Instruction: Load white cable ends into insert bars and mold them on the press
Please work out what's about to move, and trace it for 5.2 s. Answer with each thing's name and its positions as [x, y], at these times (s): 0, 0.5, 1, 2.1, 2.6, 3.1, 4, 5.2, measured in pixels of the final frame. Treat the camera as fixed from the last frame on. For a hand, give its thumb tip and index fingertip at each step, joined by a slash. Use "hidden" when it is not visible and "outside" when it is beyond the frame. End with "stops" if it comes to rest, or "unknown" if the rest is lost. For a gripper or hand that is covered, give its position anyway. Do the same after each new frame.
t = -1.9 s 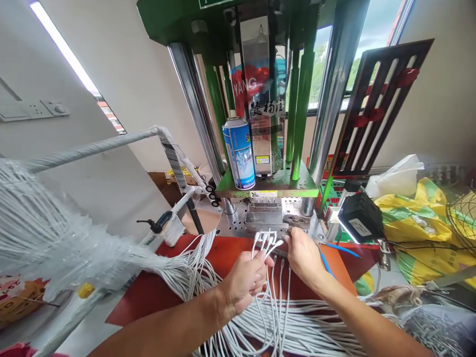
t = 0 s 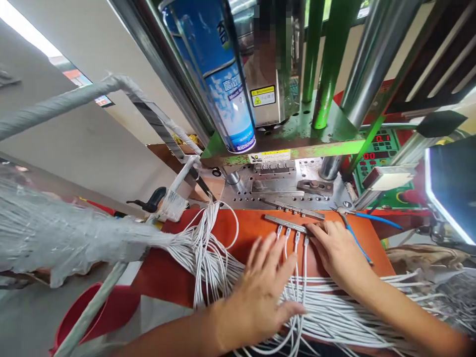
metal insert bar: [288, 224] [285, 169] hidden hidden hidden hidden hidden hidden
bunch of white cables: [292, 248] [286, 192] [288, 194] [286, 191] [286, 191] [286, 191] [257, 188] [240, 197]
left hand: [292, 288]/[289, 243] [290, 219]/[286, 225] [277, 187]/[281, 178] unknown
right hand: [315, 237]/[306, 229] [294, 161]/[293, 163] [287, 162]/[283, 162] unknown

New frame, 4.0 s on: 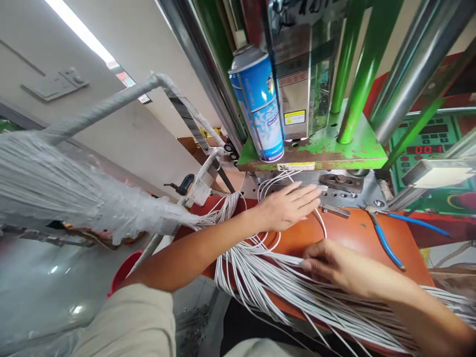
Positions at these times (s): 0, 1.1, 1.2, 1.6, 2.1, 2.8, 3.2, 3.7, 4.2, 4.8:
metal insert bar: [331, 209] [331, 209] [331, 209] [331, 209] [319, 210] [313, 215] [312, 214] [311, 219] [310, 211] [313, 214]
bunch of white cables: [277, 180] [260, 185] stops
bunch of white cables: hidden [318, 352] [299, 295] [324, 259] [298, 230] [299, 232] [296, 235] stops
left hand: [300, 216]/[313, 204] outside [324, 321]/[321, 340] [352, 247]/[343, 266] [317, 220]/[314, 231] [320, 224]/[315, 237] [317, 222]/[309, 236] [315, 221]/[309, 238] [301, 214]/[300, 227] [304, 214]/[300, 226]

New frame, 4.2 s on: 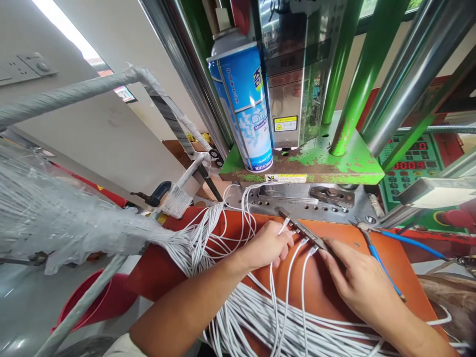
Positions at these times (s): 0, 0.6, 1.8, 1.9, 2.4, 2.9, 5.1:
metal insert bar: [303, 230] [305, 234] [311, 249] stops
blue-handled cutting pliers: [378, 240] [378, 240] [372, 242] [343, 242] [302, 230] [335, 221] hidden
bunch of white cables: [246, 199] [246, 199] [246, 199] [246, 199] [246, 199] [246, 199] [272, 171]
bunch of white cables: [290, 256] [288, 259] [289, 273] [293, 273] [295, 268] [297, 271] [300, 277]
left hand: [292, 231]/[291, 246] [296, 231]/[292, 245] [275, 206]/[283, 200] [274, 206]/[284, 202] [277, 211]/[289, 209] [277, 207]/[284, 211] [264, 180]/[268, 179]
right hand: [322, 254]/[319, 248] [321, 258]/[314, 252] [367, 258]/[371, 263] [344, 255]/[352, 264] [301, 242]/[312, 254] [333, 237]/[345, 247] [304, 160]/[309, 155]

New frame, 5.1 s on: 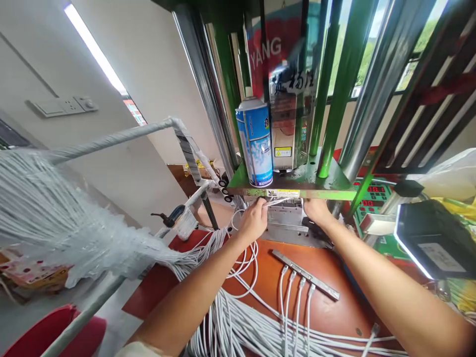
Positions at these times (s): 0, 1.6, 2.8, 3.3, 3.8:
bunch of white cables: [295, 296] [297, 299] [303, 295] [286, 215] [287, 221]
left hand: [265, 209]/[268, 208] [297, 321]/[295, 282] [327, 327]/[315, 306] [292, 224]/[285, 228] [282, 214]/[286, 208]
right hand: [295, 195]/[299, 191] [358, 325]/[348, 300] [327, 286]/[319, 283] unknown

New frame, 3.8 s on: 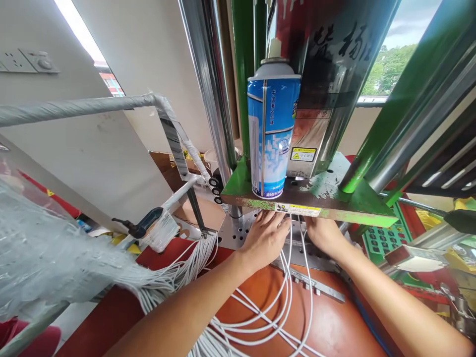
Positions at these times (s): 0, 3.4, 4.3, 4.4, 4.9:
bunch of white cables: [292, 238] [296, 255] stops
left hand: [288, 231]/[292, 222] [325, 299]/[315, 276] unknown
right hand: [300, 217]/[293, 212] outside unknown

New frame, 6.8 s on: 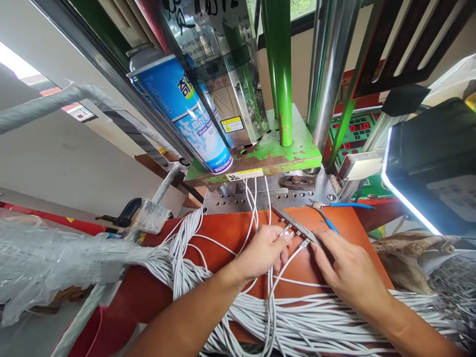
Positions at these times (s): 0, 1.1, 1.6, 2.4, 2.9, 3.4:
metal insert bar: [296, 225] [295, 232] [297, 237] [294, 234] [288, 233] [285, 236]
left hand: [295, 235]/[292, 248] [287, 228]/[285, 244] [289, 227]/[286, 244] [278, 230]/[277, 243] [286, 241]/[284, 249] [247, 188]/[247, 189]
right hand: [314, 246]/[310, 243] [313, 253]/[307, 250] [312, 258]/[306, 251] [314, 255]/[308, 251] [313, 255]/[306, 251] [305, 252]/[300, 243]

